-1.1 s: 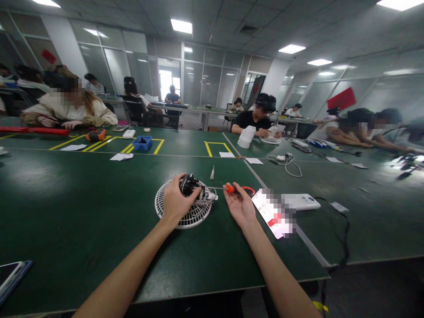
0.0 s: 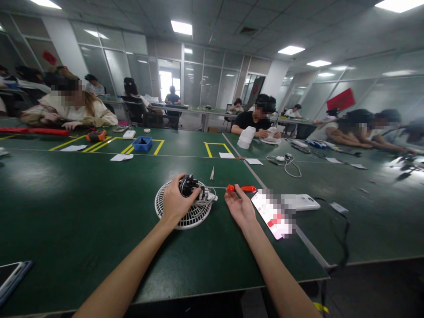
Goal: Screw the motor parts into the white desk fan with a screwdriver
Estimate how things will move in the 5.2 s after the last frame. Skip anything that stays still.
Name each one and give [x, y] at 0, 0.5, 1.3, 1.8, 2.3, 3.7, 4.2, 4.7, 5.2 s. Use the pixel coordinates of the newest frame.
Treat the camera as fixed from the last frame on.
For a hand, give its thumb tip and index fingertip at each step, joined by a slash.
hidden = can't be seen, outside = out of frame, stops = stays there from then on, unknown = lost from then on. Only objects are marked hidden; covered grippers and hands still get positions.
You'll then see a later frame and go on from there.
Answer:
left hand: [198, 188]/[185, 176] [198, 188]/[184, 169] [197, 188]/[190, 175] [198, 190]/[190, 170] [197, 190]/[196, 174] [196, 189]/[187, 169] stops

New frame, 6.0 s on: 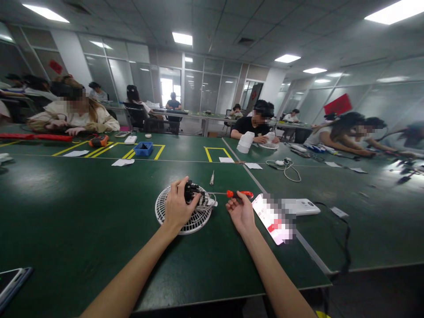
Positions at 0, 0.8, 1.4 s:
red and black screwdriver: [231, 193] [233, 205] [226, 202]
right hand: [236, 191]/[237, 196] [230, 189]/[229, 195] [221, 202]/[223, 189]

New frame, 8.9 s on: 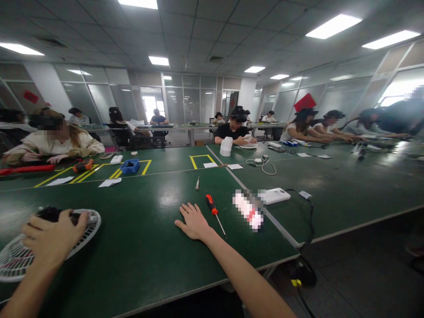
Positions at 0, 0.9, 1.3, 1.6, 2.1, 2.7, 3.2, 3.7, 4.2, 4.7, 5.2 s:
white fan grille with black motor: hidden [169, 201] [174, 201] [178, 202] stops
right hand: [174, 222]/[179, 208] [196, 197]/[191, 182] [200, 195]/[197, 182] [202, 193]/[201, 183] [201, 197]/[205, 181] [204, 200]/[204, 189] [203, 196]/[204, 190] [201, 193]/[200, 192] [194, 202]/[192, 195] [192, 208]/[191, 198] [212, 192]/[214, 192]

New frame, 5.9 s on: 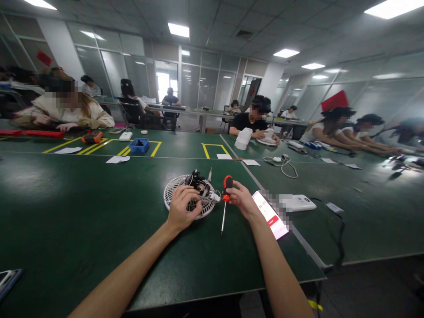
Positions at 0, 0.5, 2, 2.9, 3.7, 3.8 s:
red and black screwdriver: [226, 199] [228, 188] [230, 185] [228, 185] [237, 188] [237, 188]
left hand: [199, 200]/[199, 201] [196, 197]/[196, 199] [196, 197]/[196, 197] [194, 195]/[194, 186] [193, 191]/[184, 174] [192, 191]/[185, 176]
right hand: [225, 190]/[227, 184] [233, 183]/[238, 182] [236, 184]/[242, 179] [233, 184]/[238, 180] [242, 186]/[248, 188] [242, 186]/[248, 188]

